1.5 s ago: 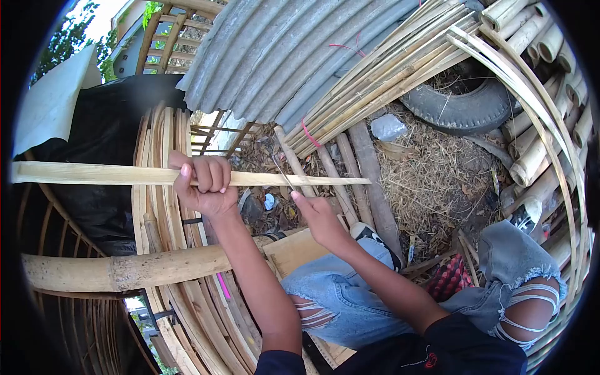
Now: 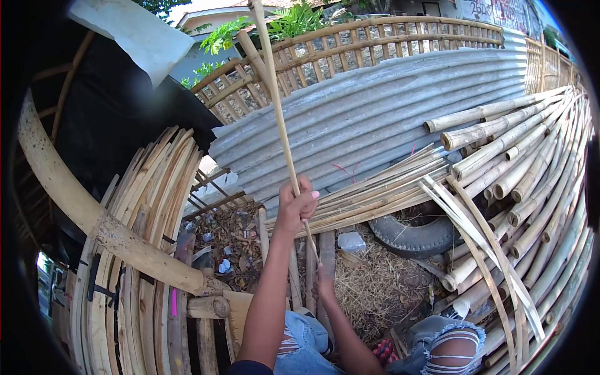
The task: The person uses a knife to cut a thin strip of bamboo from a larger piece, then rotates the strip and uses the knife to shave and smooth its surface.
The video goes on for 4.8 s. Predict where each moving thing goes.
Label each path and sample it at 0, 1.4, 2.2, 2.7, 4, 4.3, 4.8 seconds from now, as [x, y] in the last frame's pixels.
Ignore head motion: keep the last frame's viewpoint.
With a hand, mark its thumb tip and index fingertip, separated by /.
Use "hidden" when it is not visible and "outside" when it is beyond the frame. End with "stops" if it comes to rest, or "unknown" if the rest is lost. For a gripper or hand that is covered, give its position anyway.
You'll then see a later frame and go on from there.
long flat bamboo strip: [291, 167] [253, 171] [274, 170] [270, 173] [282, 183] [283, 190] [298, 197]
pink-handled knife: [318, 262] [302, 250] [310, 237] [318, 251] [310, 242] [312, 238] [322, 239]
left hand: [312, 190]/[301, 196] [281, 184]/[273, 193] [303, 185]/[292, 194] [299, 192]/[290, 200] [308, 194]/[297, 201] [309, 204]/[299, 208] [329, 218]/[318, 222]
right hand: [320, 264]/[321, 281] [306, 257]/[302, 278] [312, 245]/[311, 264] [321, 256]/[319, 276] [313, 248]/[309, 274] [316, 250]/[311, 274] [324, 247]/[325, 274]

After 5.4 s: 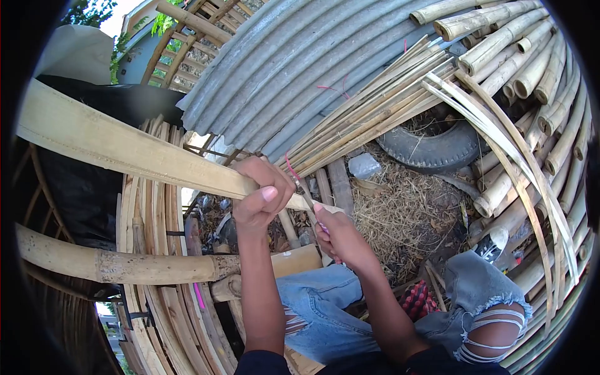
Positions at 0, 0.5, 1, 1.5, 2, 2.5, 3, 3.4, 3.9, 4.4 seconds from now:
long flat bamboo strip: [211, 177] [216, 173] [236, 153] [199, 167] [198, 177] [207, 184] [212, 186] [218, 186] [227, 197] [229, 191]
pink-handled knife: [310, 204] [304, 208] [327, 195] [344, 186] [327, 193] [306, 205] [318, 203] [316, 199] [356, 173] [350, 170]
left hand: [274, 189]/[250, 204] [270, 188]/[260, 194] [293, 167]/[278, 175] [243, 173]/[237, 180] [247, 187]/[231, 196] [260, 200]/[248, 203] [263, 208]/[250, 206] [272, 205]/[258, 205] [288, 217]/[270, 215] [291, 214]/[276, 213]
right hand: [321, 201]/[333, 234] [315, 202]/[318, 241] [337, 194]/[329, 216] [351, 189]/[350, 205] [329, 206]/[329, 214] [311, 216]/[317, 218] [324, 214]/[330, 213] [324, 215]/[330, 217] [333, 197]/[352, 194] [321, 193]/[339, 193]

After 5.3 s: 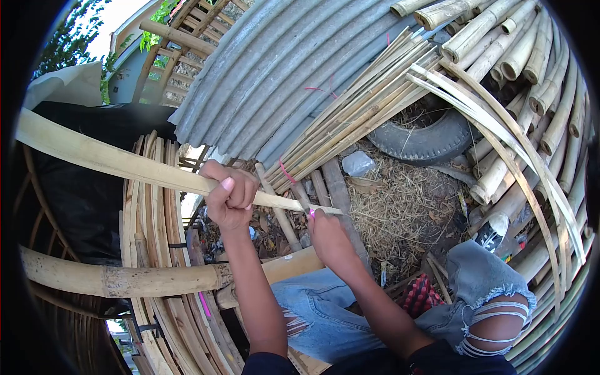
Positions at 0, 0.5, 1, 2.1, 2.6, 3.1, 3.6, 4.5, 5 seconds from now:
long flat bamboo strip: [192, 183] [187, 180] [186, 180] [210, 184] [255, 193] [188, 191] [208, 200] [209, 205] [222, 205]
pink-handled knife: [307, 208] [297, 207] [303, 212] [318, 206] [331, 214] [329, 210] [312, 208] [319, 221] [307, 216]
left hand: [228, 178]/[224, 189] [217, 170]/[212, 183] [215, 169]/[211, 185] [241, 178]/[231, 189] [215, 174]/[210, 188] [209, 185]/[204, 195] [173, 185]/[174, 196] [173, 193]/[176, 204] [186, 195]/[187, 208]
right hand: [312, 216]/[318, 221] [300, 219]/[308, 222] [308, 228]/[313, 227] [321, 217]/[324, 215] [335, 224]/[336, 225] [333, 216]/[334, 216] [313, 216]/[318, 217] [319, 228]/[325, 230] [313, 223]/[317, 224]

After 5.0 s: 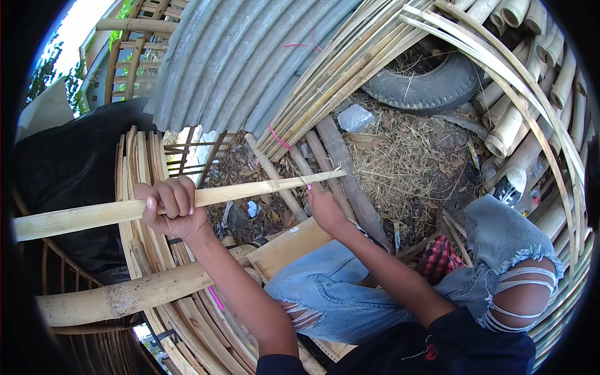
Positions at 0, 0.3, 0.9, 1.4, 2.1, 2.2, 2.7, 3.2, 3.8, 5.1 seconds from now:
pink-handled knife: [307, 185] [338, 183] [314, 183] [323, 183] [351, 179] [345, 177] [325, 180] [292, 203] [267, 201] [309, 189]
left hand: [150, 197]/[157, 211] [150, 182]/[156, 196] [154, 184]/[160, 198] [148, 190]/[154, 202] [144, 202]/[153, 213] [144, 200]/[153, 213] [146, 207]/[155, 217] [140, 195]/[147, 206] [143, 201]/[151, 213] [152, 185]/[158, 200]
right hand: [315, 192]/[320, 191] [342, 192]/[345, 191] [317, 189]/[317, 187] [326, 192]/[327, 190] [352, 185]/[356, 186] [344, 183]/[346, 184] [327, 188]/[331, 190] [295, 208]/[301, 208] [273, 209]/[285, 215] [308, 198]/[316, 203]

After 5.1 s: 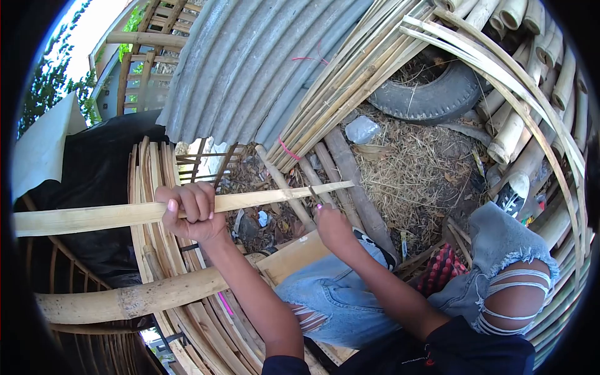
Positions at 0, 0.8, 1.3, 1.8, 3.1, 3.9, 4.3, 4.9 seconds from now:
pink-handled knife: [316, 200] [292, 207] [351, 189] [329, 192] [286, 214] [293, 203] [307, 198] [302, 209]
right hand: [316, 209]/[323, 213] [294, 213]/[304, 217] [348, 194]/[351, 203] [328, 198]/[333, 205] [292, 223]/[298, 221] [298, 218]/[302, 220] [309, 212]/[312, 217] [309, 217]/[313, 221]

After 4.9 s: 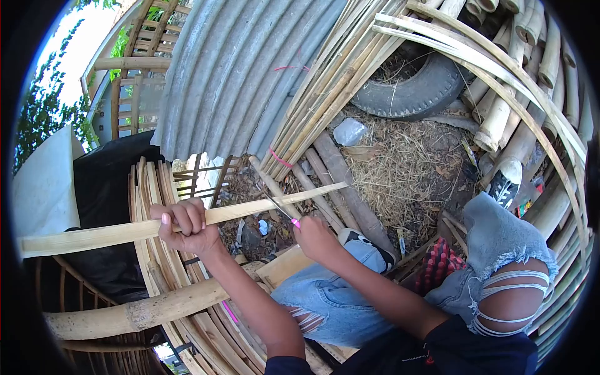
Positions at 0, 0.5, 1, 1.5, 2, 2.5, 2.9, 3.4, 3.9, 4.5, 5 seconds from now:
long flat bamboo strip: [208, 216] [208, 213] [209, 215] [196, 202] [212, 209] [168, 233] [164, 233] [171, 233] [167, 236] stops
pink-handled knife: [290, 217] [328, 193] [315, 197] [302, 201] [347, 176] [294, 199] [269, 211] [306, 192] [281, 203] [273, 208] [284, 196]
left hand: [165, 214]/[171, 225] [165, 209]/[170, 220] [165, 212]/[171, 223] [218, 178]/[219, 193] [165, 207]/[171, 220] [177, 218]/[180, 226] [173, 220]/[176, 228] [188, 219]/[187, 227] [182, 225]/[185, 234] [174, 221]/[177, 229] [180, 219]/[182, 229]
right hand: [297, 224]/[301, 227] [330, 200]/[334, 205] [315, 208]/[322, 219] [304, 207]/[305, 218] [345, 177]/[347, 193] [297, 200]/[302, 217] [274, 220]/[281, 229] [307, 196]/[314, 211] [282, 207]/[291, 223] [274, 213]/[282, 223] [288, 203]/[294, 218]

